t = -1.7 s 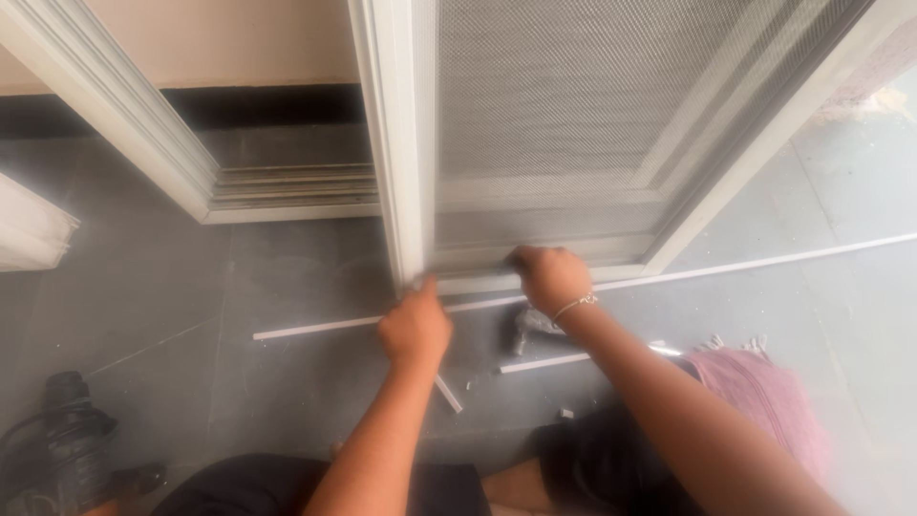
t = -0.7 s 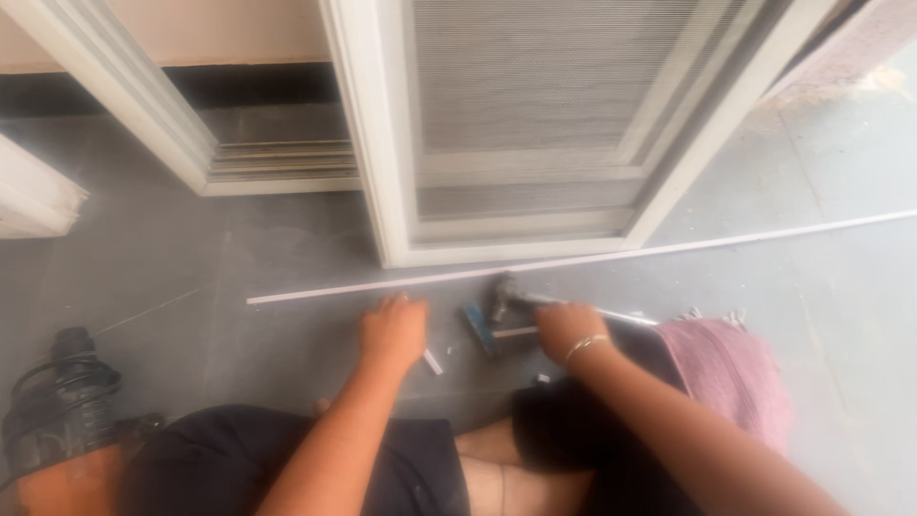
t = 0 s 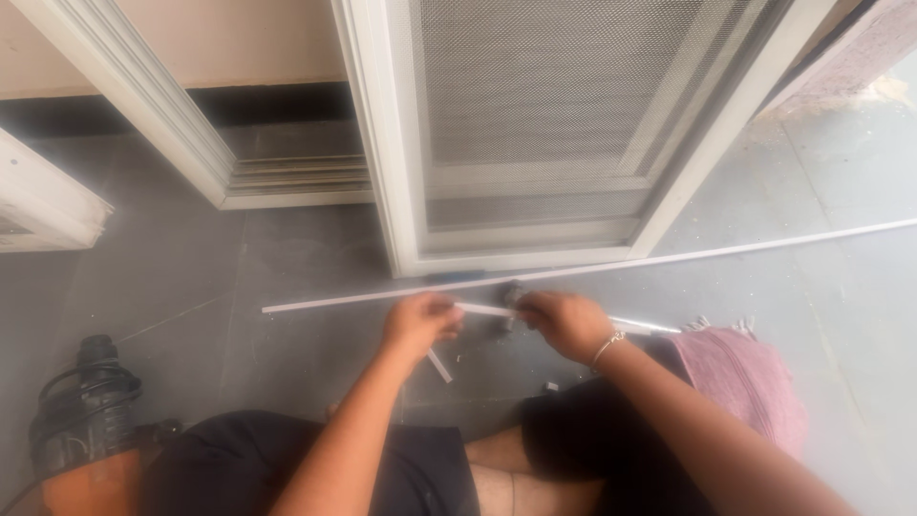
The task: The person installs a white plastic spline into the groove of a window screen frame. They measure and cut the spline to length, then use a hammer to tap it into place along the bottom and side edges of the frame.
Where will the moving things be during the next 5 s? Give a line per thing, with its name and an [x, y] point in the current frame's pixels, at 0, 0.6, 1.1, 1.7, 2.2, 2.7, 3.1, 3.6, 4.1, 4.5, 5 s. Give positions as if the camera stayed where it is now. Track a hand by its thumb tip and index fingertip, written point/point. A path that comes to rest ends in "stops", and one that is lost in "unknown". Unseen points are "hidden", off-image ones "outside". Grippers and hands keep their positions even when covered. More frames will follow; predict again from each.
metal claw hammer: [619, 321] [619, 321] [619, 321] [619, 321] [619, 321] [619, 321] [619, 321] [619, 321] [619, 321] [579, 304] [648, 243]
medium-length white plastic spline: [527, 315] [541, 291] [504, 260] [500, 259] [488, 262] [513, 256] [499, 260] [495, 259] [502, 257] [497, 251] [507, 248]
short white plastic spline: [438, 364] [428, 360] [434, 353] [456, 284] [604, 245] [592, 259] hidden hidden hidden [616, 307] [616, 307]
left hand: [459, 313]/[458, 302] [418, 312]/[394, 323] [427, 327]/[417, 350] [442, 281]/[444, 288] [540, 261]/[525, 248] [453, 278]/[442, 267] [421, 269]/[370, 272] [418, 274]/[373, 280] [411, 273]/[382, 276] [462, 289]/[454, 264] [478, 290]/[483, 262]
right hand: [526, 314]/[521, 306] [529, 299]/[511, 284] [502, 267]/[483, 258] [482, 293]/[480, 279] [620, 249]/[615, 245] [583, 269]/[588, 262] [573, 255]/[575, 258] [570, 263]/[572, 265] [568, 260]/[576, 265] [547, 333]/[543, 308] [582, 250]/[590, 240]

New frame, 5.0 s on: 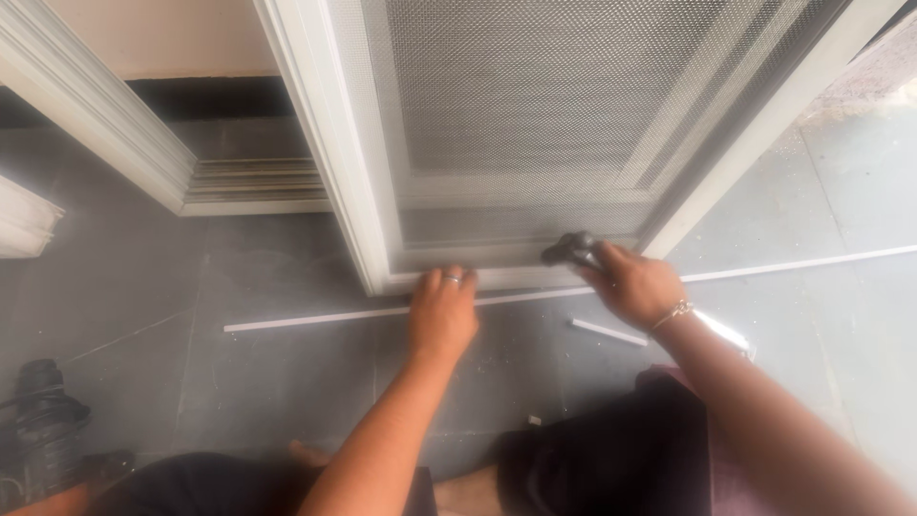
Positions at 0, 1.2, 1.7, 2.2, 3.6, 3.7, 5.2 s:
metal claw hammer: [648, 291] [501, 295] [512, 378] [526, 386] stops
blue utility knife: [441, 296] [441, 296] [441, 296] hidden hidden hidden [669, 259]
short white plastic spline: [609, 333] [609, 333] [609, 333] [595, 317] [515, 263] [480, 262] [605, 271]
left hand: [463, 304]/[470, 275] [414, 342]/[406, 333] [382, 310]/[375, 293] [465, 328]/[458, 303] [505, 261]/[506, 255] [468, 256]/[472, 253] [572, 279]/[573, 276]
right hand: [576, 268]/[586, 255] [424, 283]/[437, 270] [442, 380]/[447, 361] [593, 320]/[601, 321] [541, 289]/[532, 301] [525, 299]/[522, 306] [637, 281]/[653, 274]

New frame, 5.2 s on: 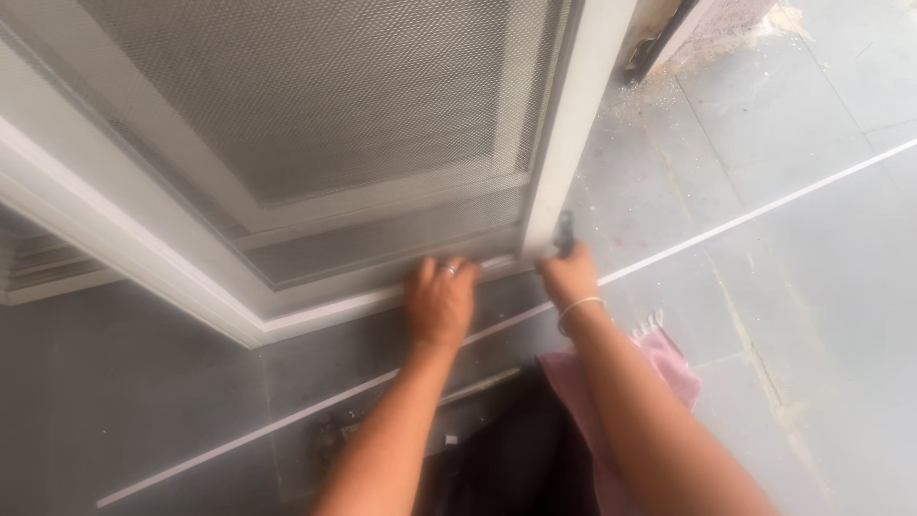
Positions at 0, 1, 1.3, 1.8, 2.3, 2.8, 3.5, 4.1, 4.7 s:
blue utility knife: [566, 234] [560, 243] [561, 245] [588, 246] [470, 287] [464, 290] [520, 268] [434, 309] [384, 343]
short white plastic spline: [494, 264] [477, 269] [477, 269] [475, 267] [475, 267] [474, 271] [467, 268] [314, 356] [350, 348]
left hand: [471, 275]/[473, 271] [434, 285]/[431, 279] [436, 285]/[434, 281] [437, 285]/[436, 282] [438, 281]/[437, 284] [438, 284]/[437, 283] [454, 273]/[442, 272] [353, 334]/[348, 302] [371, 347]/[366, 346]
right hand: [543, 261]/[561, 249] [533, 266]/[556, 252] [541, 271]/[555, 255] [575, 255]/[563, 249] [475, 300]/[478, 305] [471, 311]/[475, 314] [514, 277]/[519, 270] [446, 304]/[432, 274] [402, 338]/[408, 343]

